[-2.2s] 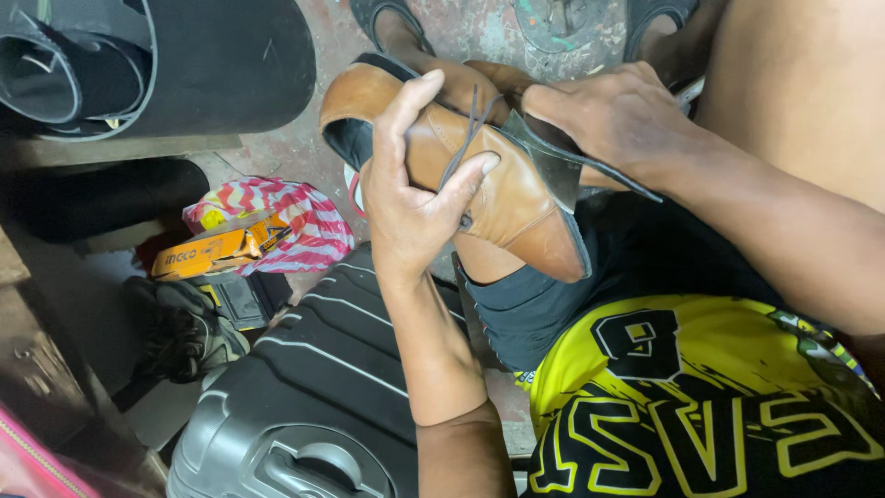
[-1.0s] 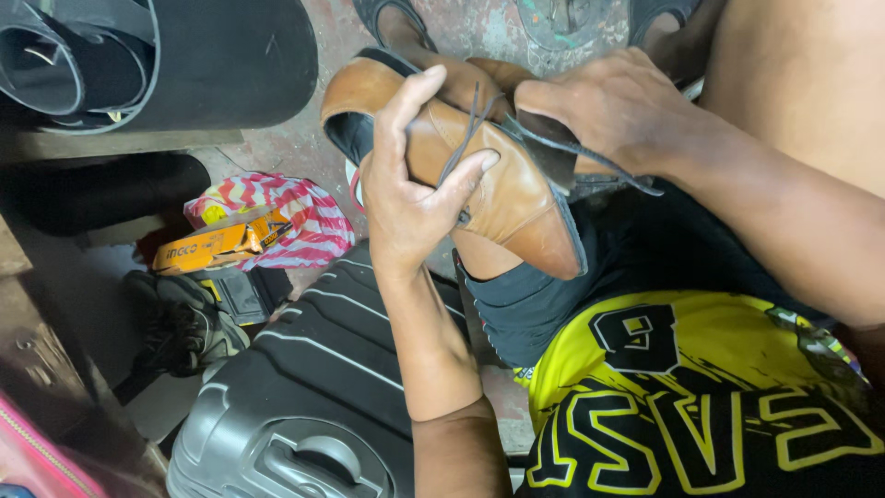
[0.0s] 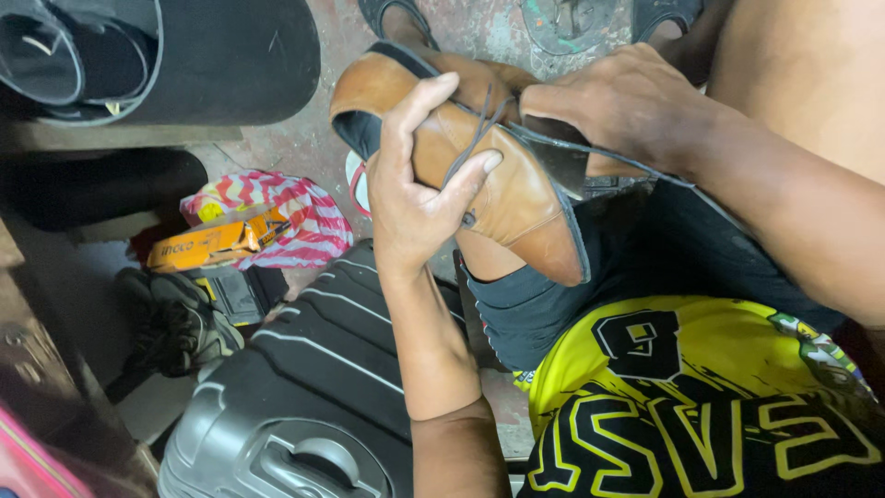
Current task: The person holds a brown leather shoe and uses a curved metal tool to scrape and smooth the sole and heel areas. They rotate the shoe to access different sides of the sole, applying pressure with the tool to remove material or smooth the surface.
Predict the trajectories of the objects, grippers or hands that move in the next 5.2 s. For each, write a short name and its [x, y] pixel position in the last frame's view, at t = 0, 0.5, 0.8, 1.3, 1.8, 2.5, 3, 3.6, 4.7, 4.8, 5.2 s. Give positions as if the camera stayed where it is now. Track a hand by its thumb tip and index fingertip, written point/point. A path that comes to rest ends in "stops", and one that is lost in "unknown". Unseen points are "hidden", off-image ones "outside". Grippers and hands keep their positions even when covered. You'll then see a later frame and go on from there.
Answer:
brown leather shoe: [467, 166] [464, 167] [463, 169] [463, 170] [462, 173] [430, 220] [471, 201] [492, 192] [449, 219] [449, 224] [461, 218]
curved metal knife: [560, 149] [532, 127] [552, 152] [529, 135] [554, 129] [620, 106] [641, 134] [644, 124] [558, 113] [556, 117] [592, 143]
black rubber sole strip: [636, 165] [589, 130] [602, 151] [588, 139] [580, 126] hidden hidden hidden hidden hidden hidden
left hand: [493, 160]/[439, 95] [492, 167]/[433, 95] [489, 168]/[429, 100] [485, 168]/[424, 100] [472, 173]/[410, 115] [455, 219]/[418, 126] [463, 198]/[401, 127] [524, 195]/[480, 129] [418, 204]/[393, 163] [451, 208]/[395, 164] [477, 187]/[424, 150]
right hand: [558, 161]/[545, 114] [551, 144]/[531, 93] [540, 164]/[530, 121] [545, 147]/[521, 104] [538, 137]/[538, 112] [534, 175]/[493, 166] [542, 193]/[510, 185] [559, 184]/[553, 180] [547, 147]/[546, 116] [542, 141]/[545, 118] [556, 148]/[575, 133]

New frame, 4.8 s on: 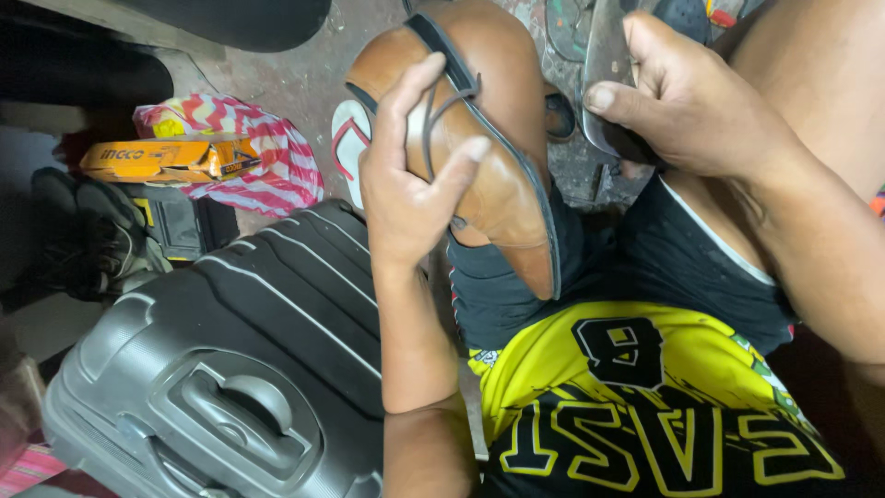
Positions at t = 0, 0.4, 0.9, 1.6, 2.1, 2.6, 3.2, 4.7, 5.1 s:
brown leather shoe: [470, 163] [488, 156] [499, 153] [489, 162] [667, 150] [655, 159] [641, 171] stops
curved metal knife: [608, 76] [657, 97] [642, 88] [640, 103] [793, 147] [749, 174] [729, 192] [710, 204] [708, 208]
left hand: [477, 145]/[429, 77] [514, 126]/[472, 61] [485, 85]/[488, 54] [486, 105]/[440, 57] [693, 96]/[690, 50] [676, 152]/[683, 63] [645, 174]/[653, 101] [646, 178]/[642, 108] [645, 179]/[641, 110]
right hand: [590, 97]/[593, 79] [617, 95]/[642, 83] [584, 120]/[597, 120] [634, 81]/[600, 72] [794, 116]/[849, 101] [739, 152]/[792, 137] [710, 179]/[768, 162] [693, 201]/[747, 181] [697, 202]/[732, 186]

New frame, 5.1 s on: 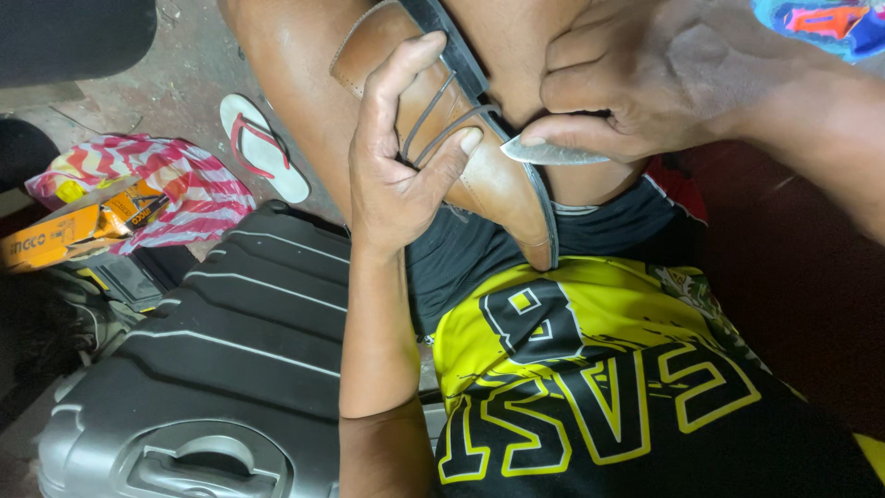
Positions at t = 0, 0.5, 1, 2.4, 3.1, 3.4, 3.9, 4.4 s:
curved metal knife: [553, 149] [555, 150] [547, 149] [551, 156] [569, 163] [563, 160] stops
right hand: [537, 148]/[575, 112] [537, 145]/[574, 111] [537, 144]/[570, 113] [543, 150]/[561, 126] [555, 153]/[588, 124] stops

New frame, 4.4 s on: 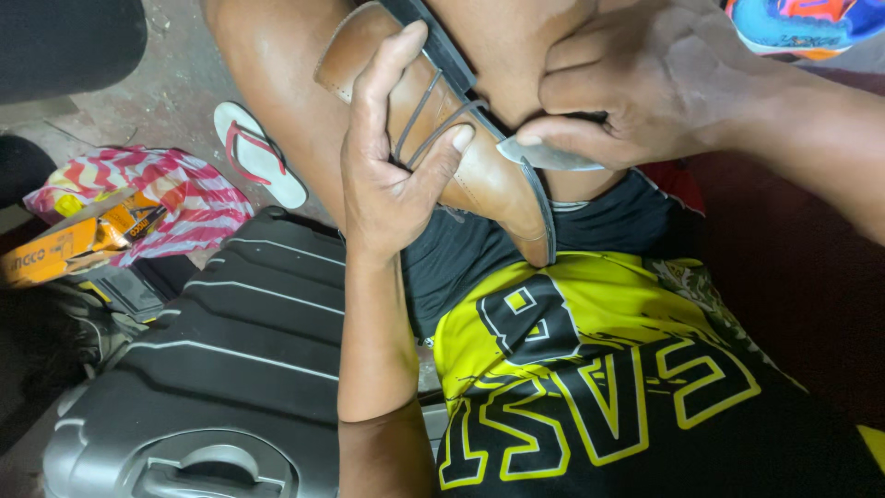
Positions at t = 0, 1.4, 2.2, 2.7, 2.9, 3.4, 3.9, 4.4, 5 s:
brown leather shoe: [454, 131] [263, 203] [221, 177] [308, 111] [333, 104] [352, 109] [388, 130] [395, 181] [260, 210]
curved metal knife: [549, 154] hidden [476, 110] [488, 76] [491, 96] [490, 72] [486, 108] [487, 174] [416, 150]
left hand: [464, 133]/[409, 53] [120, 194]/[72, 130] [107, 134]/[37, 75] [246, 35]/outside [279, 39]/outside [303, 45]/outside [355, 21]/outside [341, 76]/[286, 10] [161, 167]/[76, 121]
right hand: [540, 144]/[568, 111] outside [516, 30]/[400, 63] [458, 91]/[428, 17] [483, 36]/[434, 58] [448, 116]/[445, 44] [446, 158]/[463, 72] [462, 180]/[467, 111] [380, 184]/[357, 112]

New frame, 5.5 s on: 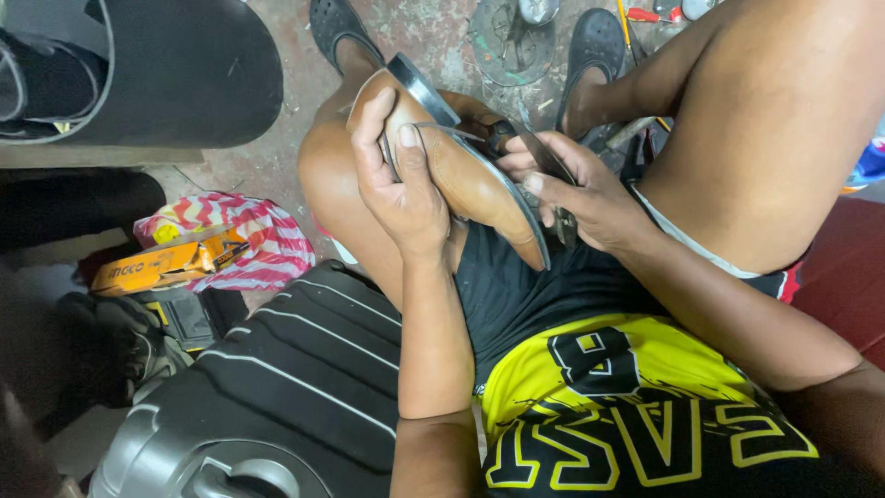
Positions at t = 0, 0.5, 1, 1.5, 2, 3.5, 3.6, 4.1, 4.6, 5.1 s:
brown leather shoe: [456, 163] [461, 162] [401, 180] [282, 267] [352, 206] [433, 249] [462, 242] [535, 201] [568, 255] [556, 259]
curved metal knife: [548, 166] [539, 168] [583, 151] [600, 130] [503, 227] [557, 189] [566, 185] [613, 145] [557, 111] [561, 131]
left hand: [407, 131]/[387, 98] [421, 122]/[403, 96] [329, 181]/[292, 146] [116, 278]/[73, 242] [213, 208]/[182, 164] [491, 378]/[275, 365] [533, 352]/[331, 381] [579, 393]/[432, 309] [467, 238]/[428, 159] [471, 150]/[490, 129]
right hand: [531, 180]/[513, 146] [533, 189]/[511, 153] [582, 151]/[552, 119] [593, 150]/[533, 95] [487, 275]/[451, 198] [568, 106]/[518, 119] [571, 101]/[521, 107] [613, 72]/[577, 35] [579, 135]/[540, 97] [566, 156]/[528, 120]

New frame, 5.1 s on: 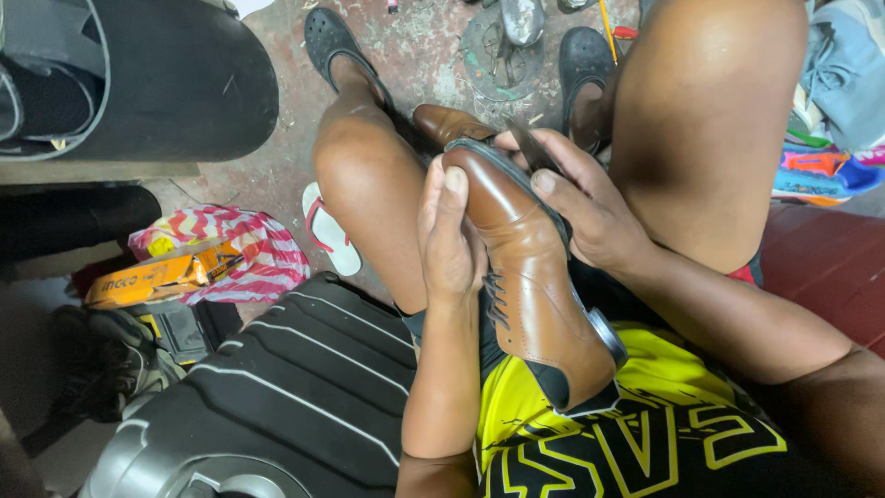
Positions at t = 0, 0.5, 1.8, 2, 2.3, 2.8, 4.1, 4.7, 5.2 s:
brown leather shoe: [532, 277] [520, 272] [532, 291] [539, 288] [565, 272] [663, 221] [548, 273] [549, 276] [570, 266]
curved metal knife: [536, 156] [583, 147] outside outside outside [808, 55] [659, 194] [653, 203] [658, 189]
left hand: [453, 174]/[471, 153] [442, 179]/[466, 154] [439, 160]/[490, 150] [462, 132]/[516, 124] [492, 140]/[524, 127] [600, 85]/[599, 73] [524, 236]/[466, 115] [534, 237]/[452, 132] [571, 218]/[478, 115]
right hand: [540, 181]/[507, 144] [628, 72]/[533, 116] outside outside outside [700, 126]/[695, 93] [565, 241]/[560, 200] [573, 239]/[563, 194] [632, 193]/[608, 166]

